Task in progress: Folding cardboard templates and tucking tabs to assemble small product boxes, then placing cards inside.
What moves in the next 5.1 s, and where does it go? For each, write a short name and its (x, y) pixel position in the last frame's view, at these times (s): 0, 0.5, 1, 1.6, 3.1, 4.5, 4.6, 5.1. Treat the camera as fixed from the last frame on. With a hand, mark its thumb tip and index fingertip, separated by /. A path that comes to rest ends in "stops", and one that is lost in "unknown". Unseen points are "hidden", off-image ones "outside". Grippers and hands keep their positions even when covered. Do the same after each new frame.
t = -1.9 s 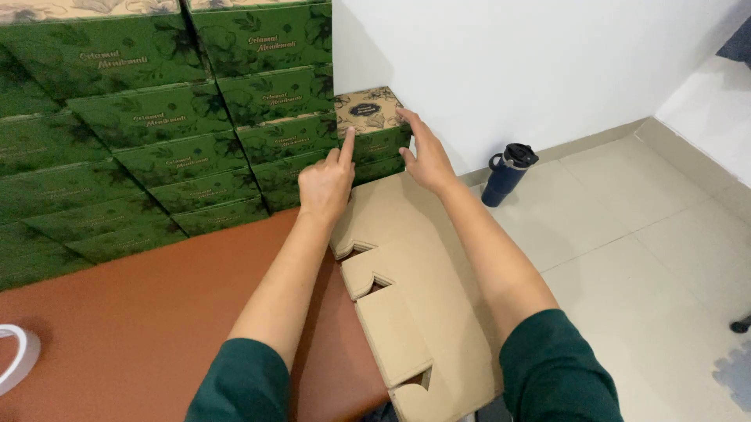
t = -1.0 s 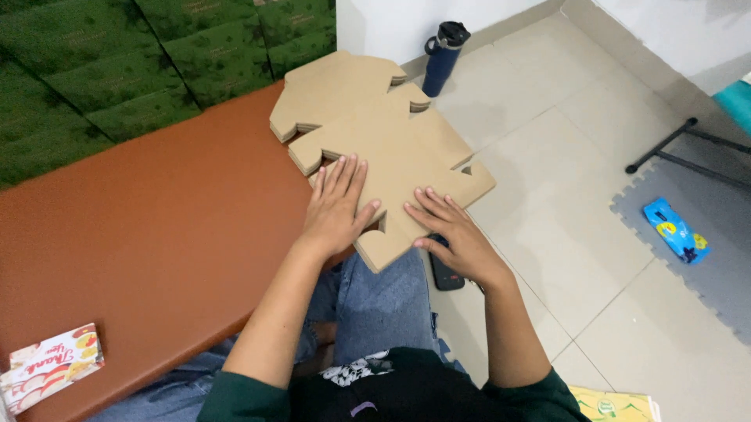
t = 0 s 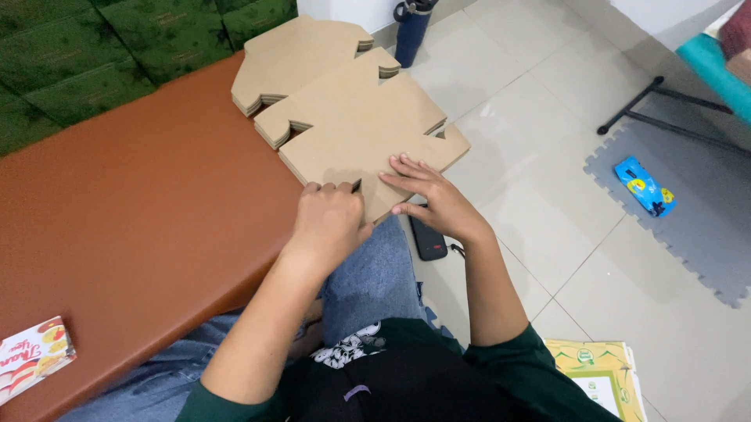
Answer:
green and brown cardboard box template: (343, 111) (346, 113) (308, 147) (176, 205) (183, 200) (195, 216) (196, 205) (197, 197)
left hand: (363, 225)/(347, 214) (366, 172)/(361, 175) (250, 258)/(266, 247) (138, 360)/(125, 349) (158, 282)/(143, 256) (93, 312)/(95, 307) (90, 292)/(77, 296) (104, 267)/(52, 263)
right hand: (389, 213)/(382, 176) (407, 180)/(393, 167) (389, 204)/(364, 178) (246, 257)/(230, 265) (216, 256)/(206, 214) (264, 201)/(265, 195) (253, 196)/(258, 175) (243, 197)/(232, 166)

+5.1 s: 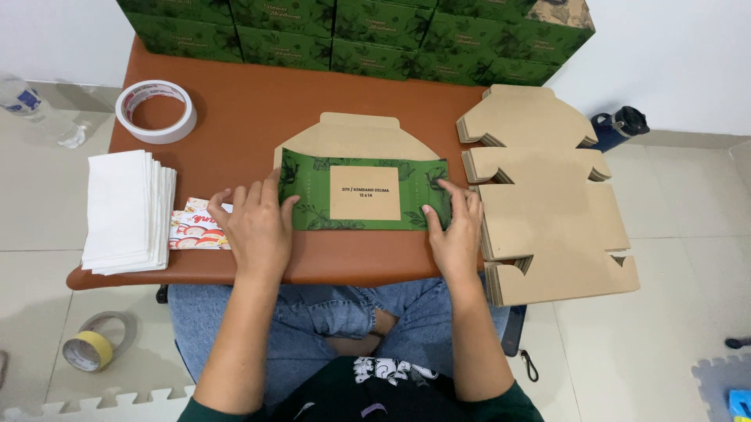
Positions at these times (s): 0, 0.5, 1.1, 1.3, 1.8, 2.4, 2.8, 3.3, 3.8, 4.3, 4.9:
green and brown cardboard box template: (363, 178) (355, 175) (357, 173) (356, 175) (358, 174) (357, 148) (354, 182) (352, 174) (352, 178) stops
left hand: (299, 198)/(277, 175) (352, 198)/(346, 168) (340, 172)/(324, 143) (330, 168)/(291, 129) (295, 176)/(279, 135) (271, 154)/(275, 149) (269, 163)/(271, 165) (283, 154)/(273, 147) (350, 175)/(343, 147) (339, 143)/(328, 117) (338, 148)/(333, 138)
right hand: (426, 210)/(439, 183) (393, 194)/(395, 165) (381, 180)/(386, 151) (401, 172)/(411, 146) (412, 166)/(426, 143) (438, 150)/(422, 142) (438, 173)/(434, 165) (413, 159)/(423, 142) (364, 173)/(362, 150) (364, 152)/(371, 125) (369, 150)/(374, 138)

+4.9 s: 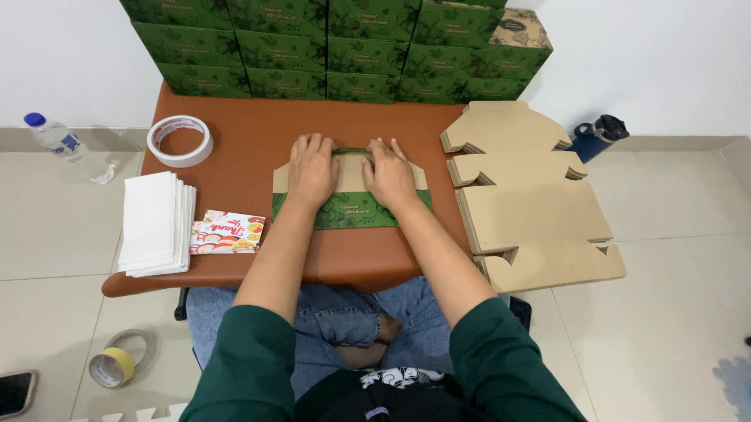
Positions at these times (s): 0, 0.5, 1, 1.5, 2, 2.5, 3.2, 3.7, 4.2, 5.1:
left hand: (337, 161)/(332, 152) (320, 152)/(318, 122) (360, 186)/(362, 156) (376, 194)/(360, 154) (375, 192)/(360, 148) (376, 196)/(361, 163) (386, 222)/(391, 199) (379, 217)/(364, 174) (338, 208)/(343, 161) (356, 207)/(353, 172)
right hand: (365, 161)/(370, 150) (330, 176)/(322, 148) (373, 174)/(379, 151) (388, 186)/(422, 161) (400, 185)/(422, 149) (404, 180)/(415, 146) (397, 177)/(407, 143) (403, 168)/(428, 142) (398, 197)/(418, 141) (380, 175)/(399, 131)

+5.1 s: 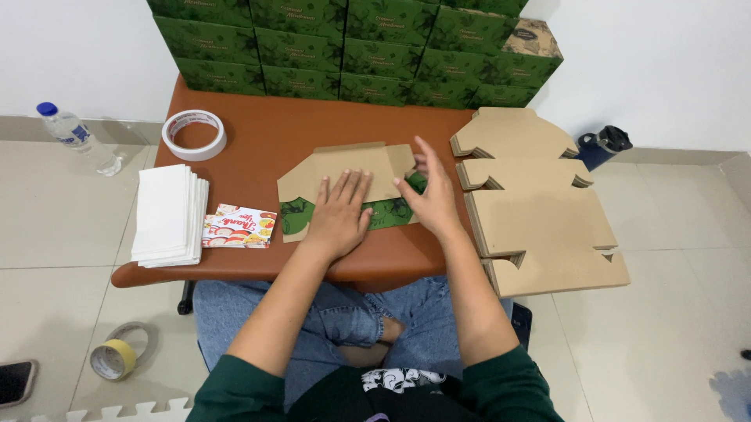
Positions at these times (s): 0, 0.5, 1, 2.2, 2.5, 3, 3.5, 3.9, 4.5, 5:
green and brown cardboard box template: (352, 191) (358, 192) (363, 172) (366, 171) (365, 171) (370, 168) (375, 166) (344, 163) (308, 201) (332, 202)
left hand: (370, 211)/(369, 176) (376, 211)/(353, 174) (374, 181)/(364, 147) (372, 180)/(349, 152) (368, 158)/(352, 135) (366, 138)/(353, 117) (347, 126)/(346, 126) (270, 101)/(265, 100) (198, 204)/(191, 202) (198, 206)/(193, 204)
right hand: (395, 181)/(417, 138) (370, 181)/(374, 160) (380, 154)/(384, 130) (381, 153)/(385, 133) (381, 153)/(385, 133) (382, 155)/(387, 136) (351, 221)/(364, 189) (365, 219)/(368, 198) (364, 214)/(374, 183) (438, 213)/(439, 199)

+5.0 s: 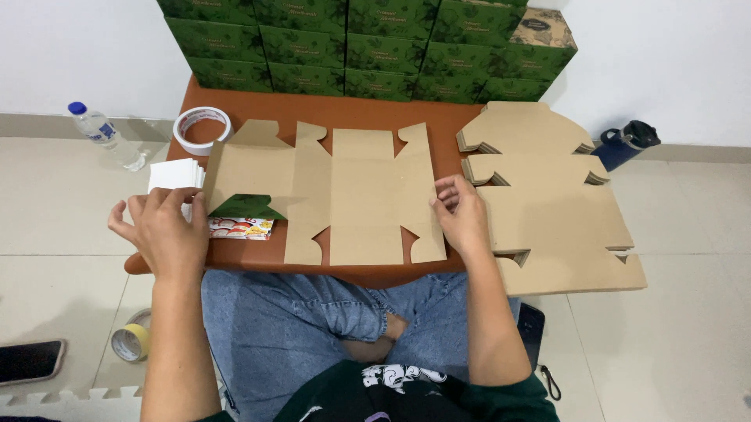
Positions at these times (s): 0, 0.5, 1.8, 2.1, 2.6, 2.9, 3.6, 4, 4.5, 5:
green and brown cardboard box template: (329, 193) (327, 195) (332, 190) (329, 191) (329, 187) (342, 176) (341, 172) (345, 170) (343, 173) (349, 166)
left hand: (198, 196)/(194, 194) (402, 236)/(410, 217) (396, 215)/(417, 201) (379, 249)/(382, 215) (337, 238)/(344, 190) (359, 210)/(350, 166) (357, 201)/(368, 195) (343, 218)/(366, 188) (312, 267)/(314, 237) (355, 244)/(339, 204)
right hand: (437, 205)/(437, 191) (421, 248)/(427, 223) (424, 239)/(402, 221) (407, 265)/(399, 225) (400, 232)/(401, 210) (411, 216)/(419, 212) (389, 230)/(403, 197) (368, 235)/(362, 216) (367, 239)/(351, 221) (365, 235)/(352, 207)

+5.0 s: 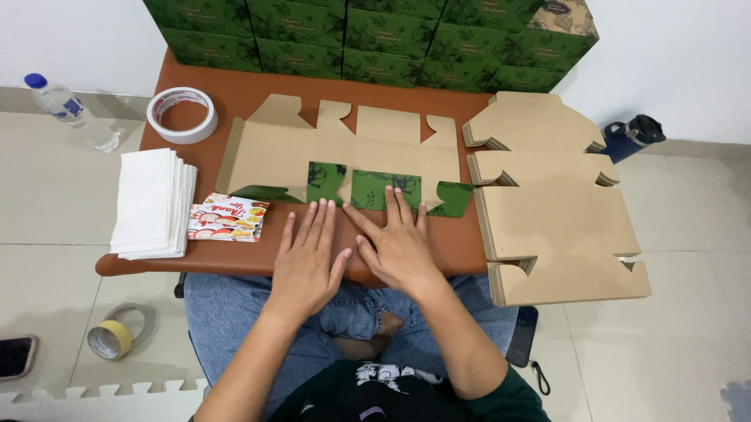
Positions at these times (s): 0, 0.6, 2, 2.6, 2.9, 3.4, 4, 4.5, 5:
green and brown cardboard box template: (344, 164) (343, 164) (340, 173) (337, 172) (336, 168) (329, 163) stops
left hand: (349, 250)/(332, 206) (347, 241)/(328, 201) (391, 236)/(341, 184) (394, 237)/(362, 195) (396, 238)/(361, 193) (388, 240)/(386, 198) (389, 242)/(371, 191) (387, 244)/(365, 186) (389, 246)/(366, 200)
right hand: (360, 240)/(346, 208) (358, 239)/(345, 209) (386, 275)/(395, 250) (417, 258)/(433, 235) (434, 240)/(448, 207) (410, 245)/(390, 220) (400, 222)/(410, 198) (405, 218)/(394, 205) (379, 212)/(372, 190)

